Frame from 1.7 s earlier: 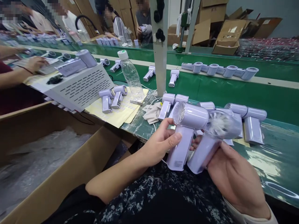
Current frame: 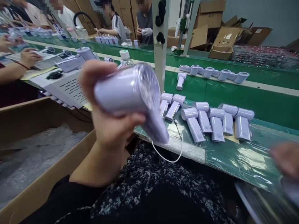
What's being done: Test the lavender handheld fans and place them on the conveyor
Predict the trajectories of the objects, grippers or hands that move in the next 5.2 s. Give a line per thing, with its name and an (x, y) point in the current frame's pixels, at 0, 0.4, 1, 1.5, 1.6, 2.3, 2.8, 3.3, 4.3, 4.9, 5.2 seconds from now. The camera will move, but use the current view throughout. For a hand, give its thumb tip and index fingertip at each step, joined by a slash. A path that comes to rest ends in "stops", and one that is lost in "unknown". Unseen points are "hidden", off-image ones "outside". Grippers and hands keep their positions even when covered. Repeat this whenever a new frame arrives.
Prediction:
lavender handheld fan: hidden (185, 132) outside hidden hidden hidden hidden hidden hidden hidden hidden
lavender handheld fan: (165, 103) (165, 103) (163, 103) (129, 116) (130, 115) (135, 110) (135, 109) (135, 110) (131, 118) (110, 148) (116, 143)
lavender handheld fan: (181, 80) (181, 80) (181, 80) (189, 80) (187, 78) (142, 104) (141, 100) (141, 102) (138, 105) (116, 136) (123, 138)
white charging cable: (172, 161) (172, 161) (172, 161) (172, 161) (172, 161) (173, 163) (165, 169) (164, 170) (166, 172) (173, 163) (173, 163)
white wiping cloth: (150, 110) (150, 110) (150, 110) (150, 110) (150, 110) (150, 110) hidden hidden hidden (141, 103) (131, 114)

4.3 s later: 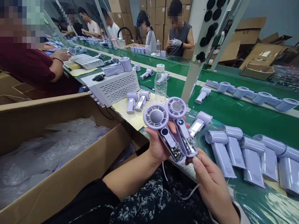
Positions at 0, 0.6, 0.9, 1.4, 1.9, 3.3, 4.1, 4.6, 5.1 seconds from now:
lavender handheld fan: (164, 132) (135, 155) (142, 153) (138, 140) (147, 156) (207, 139) (197, 135) (195, 132) (198, 140)
lavender handheld fan: (181, 124) (146, 148) (150, 152) (149, 146) (152, 164) (290, 182) (256, 168) (257, 173) (262, 180)
white charging cable: (184, 198) (195, 188) stops
white wiping cloth: hidden (167, 114) (165, 128) (171, 121) (160, 128) hidden hidden hidden hidden
left hand: (148, 124)/(174, 132) (121, 141)/(145, 155) (128, 140)/(151, 158) (133, 124)/(143, 147) (146, 132)/(155, 163) (218, 165)/(214, 145) (205, 152)/(199, 140) (204, 149)/(197, 137) (210, 156)/(204, 140)
right hand: (193, 155)/(190, 168) (171, 117)/(168, 121) (164, 133)/(161, 118) (167, 112)/(170, 122) (153, 142)/(147, 128) (253, 179)/(237, 170) (234, 168)/(222, 165) (237, 172)/(224, 167) (241, 177)/(227, 169)

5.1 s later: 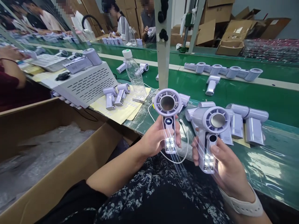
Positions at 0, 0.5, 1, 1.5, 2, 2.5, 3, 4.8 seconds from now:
lavender handheld fan: (169, 118) (171, 116) (177, 119) (177, 118) (179, 121) (184, 129) (183, 128) (157, 121)
lavender handheld fan: (210, 136) (211, 130) (212, 132) (215, 132) (221, 132) (215, 135) (227, 140) hidden
left hand: (178, 129)/(176, 118) (178, 133)/(178, 120) (185, 136)/(181, 126) (187, 135)/(180, 125) (188, 137)/(181, 127) (181, 120)/(179, 127) (183, 129)/(187, 124) (161, 105)/(148, 77)
right hand: (207, 141)/(198, 138) (208, 136)/(198, 136) (213, 134)/(205, 134) (217, 134)/(205, 138) (219, 134)/(204, 138) (218, 134)/(208, 135) (231, 134)/(218, 136) unknown

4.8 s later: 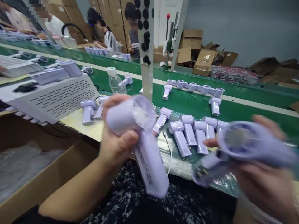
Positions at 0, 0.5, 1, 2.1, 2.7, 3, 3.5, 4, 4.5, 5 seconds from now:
lavender handheld fan: (140, 138) (273, 148) outside hidden hidden hidden hidden hidden hidden hidden
lavender handheld fan: hidden (288, 148) outside hidden hidden hidden hidden hidden hidden hidden
lavender handheld fan: (162, 119) (161, 118) (142, 119) (120, 130) (120, 132) (112, 132) (119, 145) (149, 144) (141, 135) (153, 135)
lavender handheld fan: (215, 105) (215, 105) hidden (139, 121) (132, 122) (130, 122) (135, 127) (171, 131) (181, 141) (178, 144)
white charging cable: (170, 165) (170, 165) (170, 165) (143, 198) (142, 199) (144, 199) (147, 193) (164, 178) stops
left hand: (140, 133)/(129, 104) (164, 121)/(160, 111) (149, 122)/(147, 116) (102, 120)/(133, 131) (102, 132)/(133, 133) (89, 125)/(125, 134) (94, 152)/(135, 147) (133, 148)/(139, 129) (149, 151)/(152, 132) (159, 153)/(161, 134)

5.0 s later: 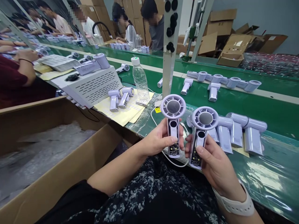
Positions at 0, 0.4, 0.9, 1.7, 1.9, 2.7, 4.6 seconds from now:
lavender handheld fan: (173, 123) (173, 125) (175, 124) (175, 125) (176, 127) (178, 135) (146, 144)
lavender handheld fan: (201, 133) (202, 135) (206, 135) (207, 137) (207, 137) (211, 146) hidden
left hand: (180, 139)/(181, 123) (180, 138)/(178, 127) (181, 132)/(178, 129) (183, 132)/(178, 127) (184, 129)/(178, 125) (188, 140)/(187, 134) (156, 96)/(150, 83)
right hand: (196, 144)/(191, 133) (195, 144)/(192, 136) (204, 140)/(196, 141) (207, 141)/(200, 142) (210, 140)/(200, 139) (216, 139)/(205, 145) unknown

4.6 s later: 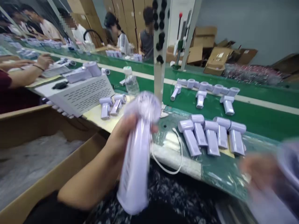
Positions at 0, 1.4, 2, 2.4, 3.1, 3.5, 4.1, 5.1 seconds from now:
lavender handheld fan: (228, 104) hidden (172, 104) (149, 118) (145, 114) (140, 115) (136, 119) (129, 119)
lavender handheld fan: (201, 98) (201, 98) (160, 113) (138, 126) (137, 123) (128, 122) (126, 129) (122, 134)
white charging cable: (172, 173) (172, 173) (172, 173) (172, 173) (163, 181) (160, 181) (160, 180) (161, 185)
left hand: (146, 103)/(140, 91) (157, 137)/(160, 134) (149, 117)/(166, 115) (125, 122)/(146, 124) (123, 119)/(152, 125) (114, 113)/(142, 125) (110, 126)/(145, 130) (107, 137)/(145, 135)

